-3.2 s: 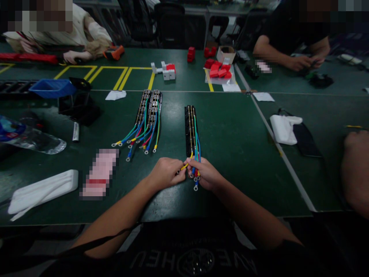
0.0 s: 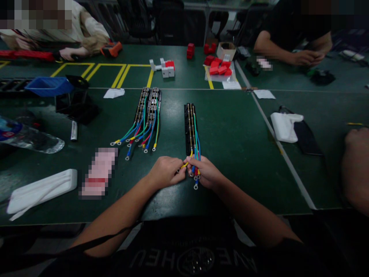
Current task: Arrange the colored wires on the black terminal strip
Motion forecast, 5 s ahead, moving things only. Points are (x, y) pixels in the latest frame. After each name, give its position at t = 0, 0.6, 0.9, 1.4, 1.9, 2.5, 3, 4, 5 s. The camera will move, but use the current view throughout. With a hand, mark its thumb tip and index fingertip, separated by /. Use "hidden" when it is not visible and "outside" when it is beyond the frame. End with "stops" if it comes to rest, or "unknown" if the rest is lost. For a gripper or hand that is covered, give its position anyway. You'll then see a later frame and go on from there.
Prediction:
left hand: (185, 169)/(180, 172) (185, 168)/(180, 172) (185, 169)/(179, 171) (185, 169)/(179, 171) (185, 170)/(180, 171) (185, 169)/(180, 169) (185, 168)/(182, 168) stops

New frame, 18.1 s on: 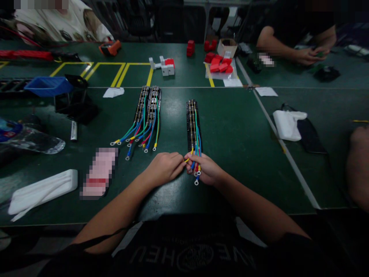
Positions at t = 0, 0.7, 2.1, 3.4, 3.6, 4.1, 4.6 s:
left hand: (185, 165)/(181, 166) (185, 164)/(181, 166) (188, 164)/(187, 176) (188, 166)/(183, 173) stops

